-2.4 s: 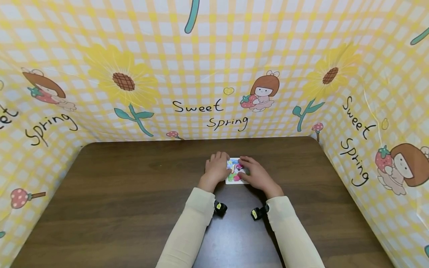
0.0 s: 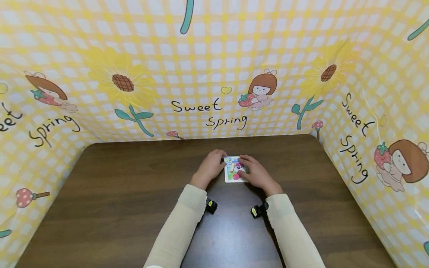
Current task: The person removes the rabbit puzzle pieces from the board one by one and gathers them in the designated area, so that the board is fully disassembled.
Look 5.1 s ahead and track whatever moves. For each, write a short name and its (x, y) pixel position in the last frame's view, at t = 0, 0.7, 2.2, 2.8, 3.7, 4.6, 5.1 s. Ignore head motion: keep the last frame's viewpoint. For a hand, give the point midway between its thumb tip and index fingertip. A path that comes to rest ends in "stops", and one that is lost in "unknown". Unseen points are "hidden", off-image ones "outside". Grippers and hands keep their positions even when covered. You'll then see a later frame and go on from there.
blue and yellow corner puzzle piece: (228, 160) (181, 159) (130, 174) (129, 175) hidden (129, 176) (129, 176)
left hand: (219, 159) (173, 158) (123, 174) (121, 175) (161, 162) (227, 160) (229, 162)

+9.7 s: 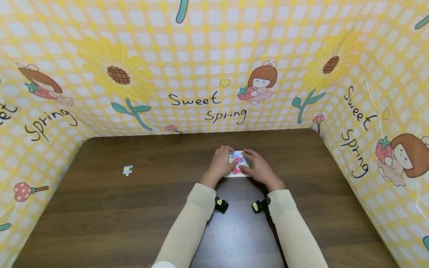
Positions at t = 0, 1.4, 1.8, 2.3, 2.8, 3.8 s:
blue and pink edge puzzle piece: (237, 156) (237, 155) (237, 155) (237, 155) (237, 154) (177, 160)
left hand: (228, 156) (226, 154) (226, 154) (226, 154) (226, 153) (167, 159)

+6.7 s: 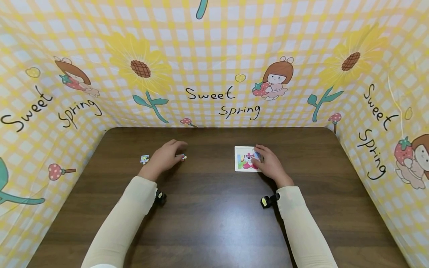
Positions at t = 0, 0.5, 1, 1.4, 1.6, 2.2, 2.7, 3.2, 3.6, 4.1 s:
left hand: (180, 150) (210, 149) (231, 151) (243, 150) (246, 150) stops

